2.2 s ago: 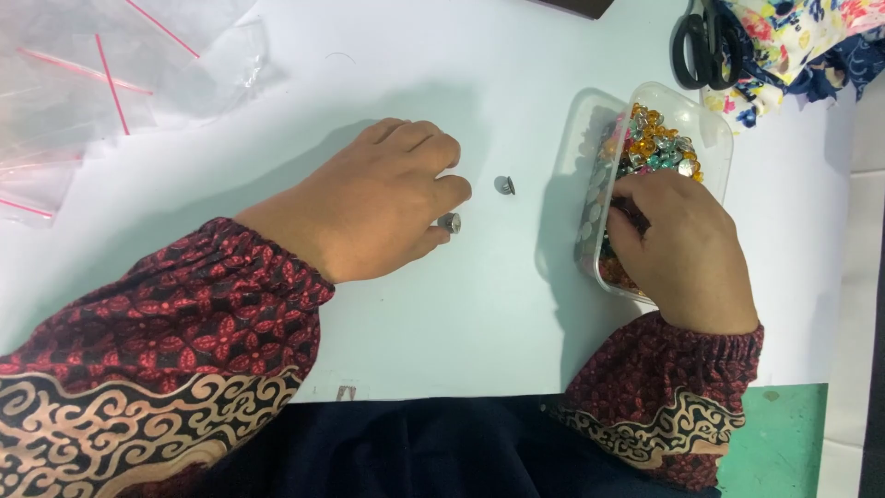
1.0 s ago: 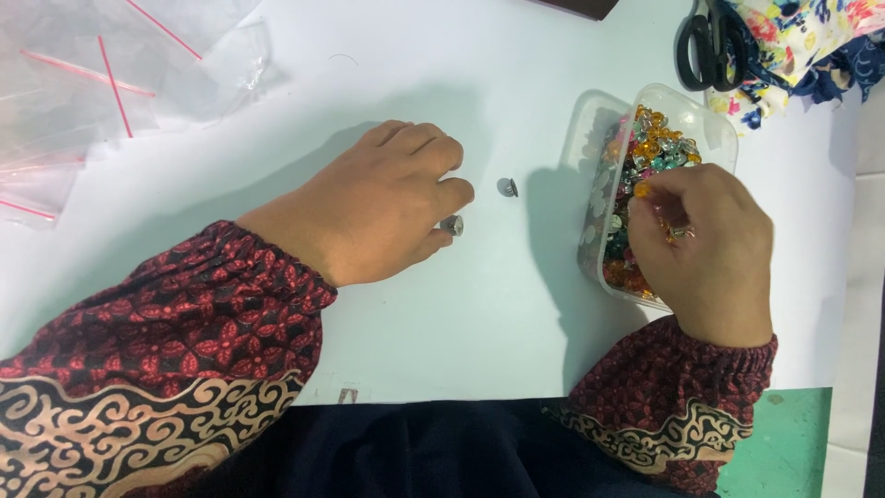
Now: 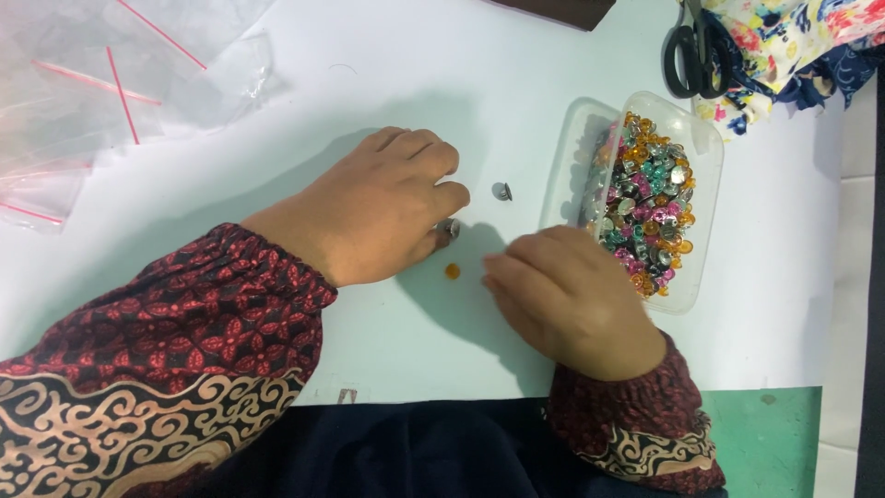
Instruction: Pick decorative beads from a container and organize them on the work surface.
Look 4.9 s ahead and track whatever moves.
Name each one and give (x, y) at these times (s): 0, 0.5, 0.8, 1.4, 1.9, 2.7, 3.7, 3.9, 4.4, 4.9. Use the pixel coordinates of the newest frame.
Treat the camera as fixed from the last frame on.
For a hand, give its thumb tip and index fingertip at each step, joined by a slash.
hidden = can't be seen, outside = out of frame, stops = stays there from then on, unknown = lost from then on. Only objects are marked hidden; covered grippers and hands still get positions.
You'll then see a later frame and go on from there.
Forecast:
left hand: (443, 234)/(441, 213) (438, 237)/(441, 215) (436, 238)/(436, 219) (435, 239)/(438, 217) (436, 240)/(437, 219) (437, 242)/(437, 220) (436, 243)/(436, 222) (436, 245)/(435, 223) stops
right hand: (489, 278)/(492, 260) (616, 204)/(611, 182) (611, 220)/(605, 203) (616, 229)/(602, 211) (615, 229)/(603, 219) (608, 229)/(598, 218) (610, 228)/(606, 229) (609, 229)/(607, 234) (609, 235)/(603, 229) (609, 235)/(603, 226)

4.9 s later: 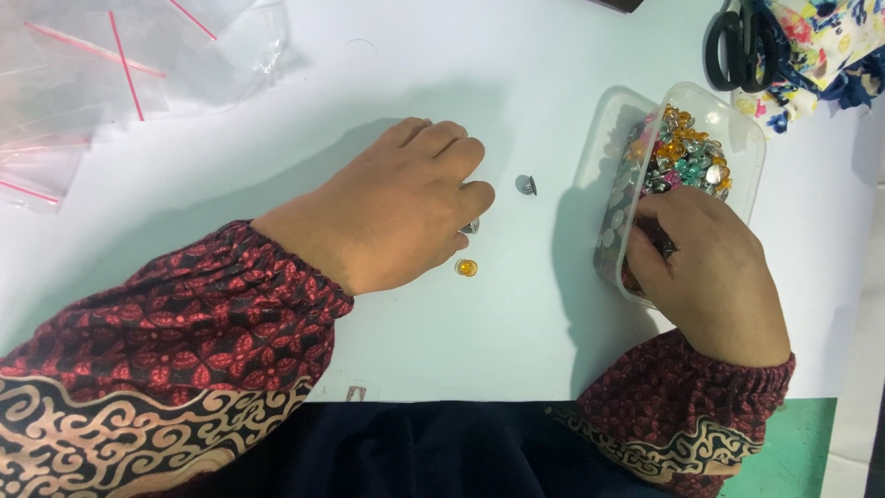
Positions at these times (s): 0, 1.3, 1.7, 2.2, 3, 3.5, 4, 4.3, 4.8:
left hand: (455, 239)/(459, 210) (456, 246)/(458, 215) (455, 247)/(458, 217) (429, 219)/(447, 223) (453, 248)/(454, 220) stops
right hand: (640, 230)/(633, 221) (639, 234)/(634, 228) (639, 233)/(632, 228) (638, 242)/(632, 234) (637, 241)/(632, 225) (709, 203)/(681, 184) (673, 203)/(653, 149) (675, 198)/(650, 169) (681, 201)/(666, 186)

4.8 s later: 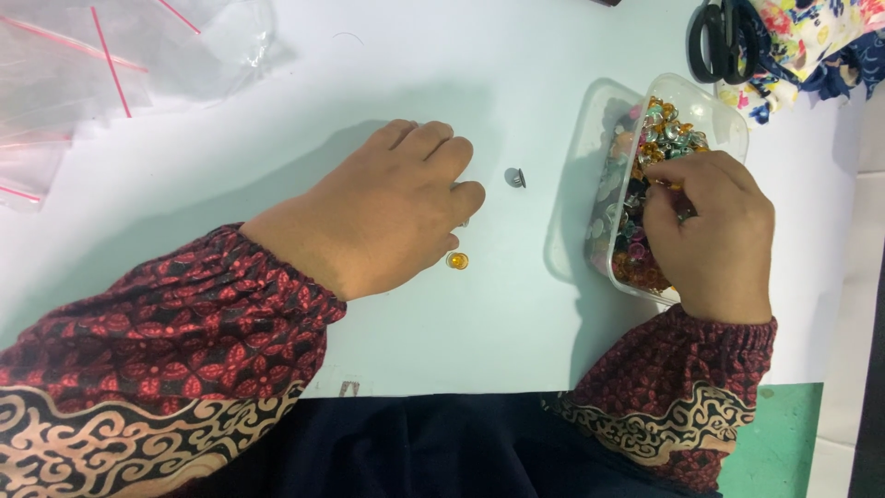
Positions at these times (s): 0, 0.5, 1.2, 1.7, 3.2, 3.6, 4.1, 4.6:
right hand: (667, 187)/(653, 172) (682, 185)/(673, 177) (660, 192)/(644, 175) (672, 190)/(648, 177) (649, 202)/(641, 186) (639, 211)/(637, 185) (638, 212)/(633, 189) (635, 217)/(632, 191)

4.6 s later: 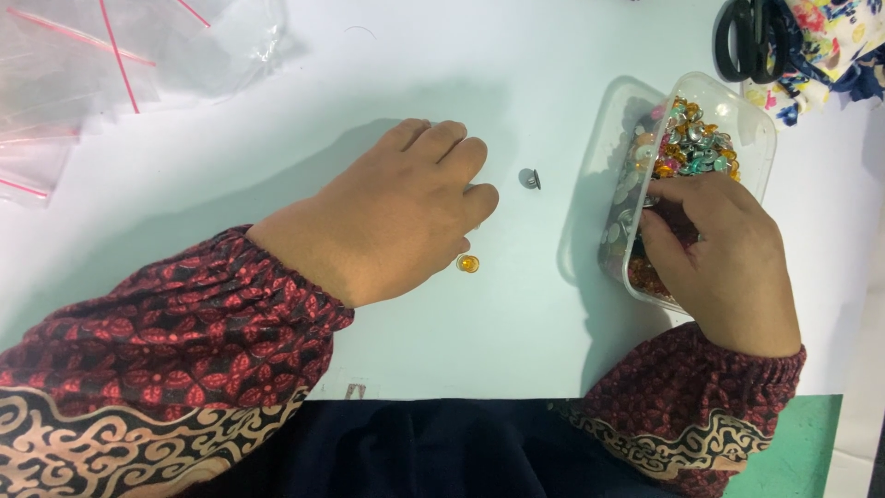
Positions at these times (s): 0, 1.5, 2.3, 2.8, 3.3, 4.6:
left hand: (456, 239)/(457, 211) (448, 232)/(457, 220) (455, 238)/(458, 222) (458, 241)/(459, 220) (469, 256)/(460, 218) (470, 250)/(461, 218)
right hand: (652, 215)/(650, 189) (648, 225)/(649, 202) (696, 195)/(673, 185) (692, 200)/(674, 172) (667, 208)/(658, 186) (745, 183)/(723, 172)

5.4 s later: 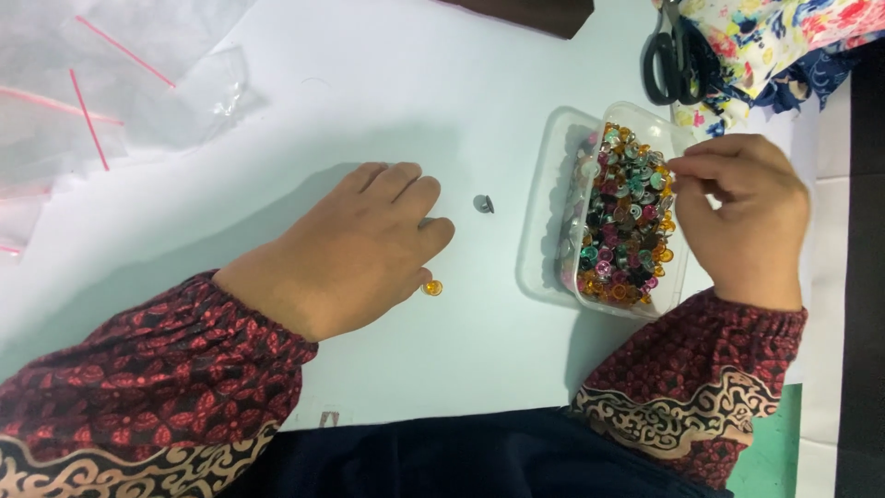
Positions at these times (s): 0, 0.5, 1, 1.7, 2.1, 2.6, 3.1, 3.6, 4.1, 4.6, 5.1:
round amber bead: hidden hidden hidden hidden (424, 81) (390, 146) (398, 184) (506, 126) (644, 52) hidden hidden
left hand: (413, 267)/(416, 245) (409, 260)/(409, 247) (499, 195)/(503, 198) (498, 132)/(502, 128) (422, 81)/(420, 75) (389, 152)/(386, 143) (399, 194)/(389, 182) (427, 216)/(428, 181) (418, 229)/(432, 244) (567, 130)/(570, 124) (510, 215)/(513, 204)
right hand: (687, 172)/(672, 163) (647, 177)/(634, 163) (623, 122)/(600, 118) (529, 48)/(510, 45) (637, 41)/(618, 36) (451, 163)/(432, 149) (412, 199)/(394, 171) (465, 173)/(459, 165) (635, 43)/(639, 34) (589, 80)/(567, 54) (541, 153)/(542, 160)

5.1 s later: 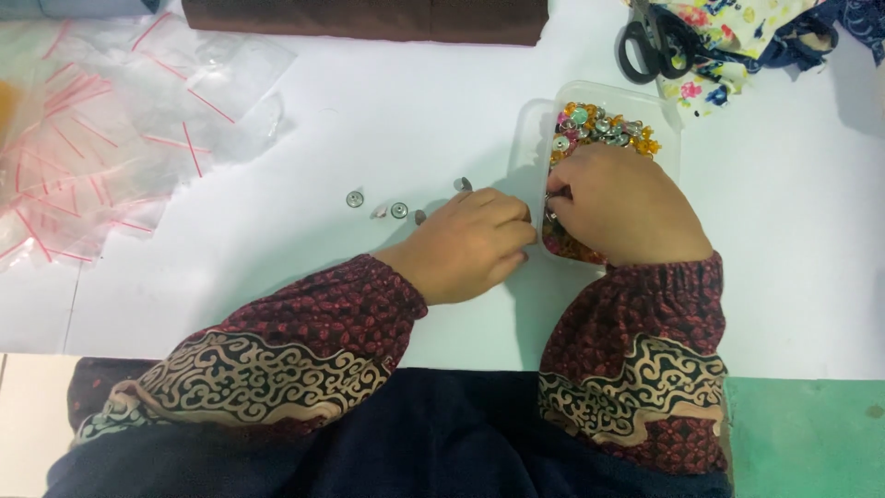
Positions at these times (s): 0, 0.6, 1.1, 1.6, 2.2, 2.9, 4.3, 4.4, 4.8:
round silver bead: hidden (562, 223) (563, 218) hidden hidden (537, 305) (537, 305) (537, 305) hidden
pink bead: hidden hidden hidden hidden hidden hidden (610, 168) (580, 177) (468, 192)
left hand: (523, 251)/(528, 241) (535, 251)/(555, 221) (542, 244)/(546, 246) (542, 253)/(554, 257) (544, 262)/(544, 268) (542, 271)/(549, 276) (541, 249)/(546, 251) (521, 224)/(528, 222) (456, 185)/(460, 195)
right hand: (553, 194)/(556, 200) (566, 224)/(564, 226) (576, 215)/(564, 219) (586, 216)/(577, 216) (587, 215)/(588, 223) (590, 211)/(594, 223) (614, 175)/(610, 165) (584, 176)/(579, 171) (451, 219)/(449, 218)

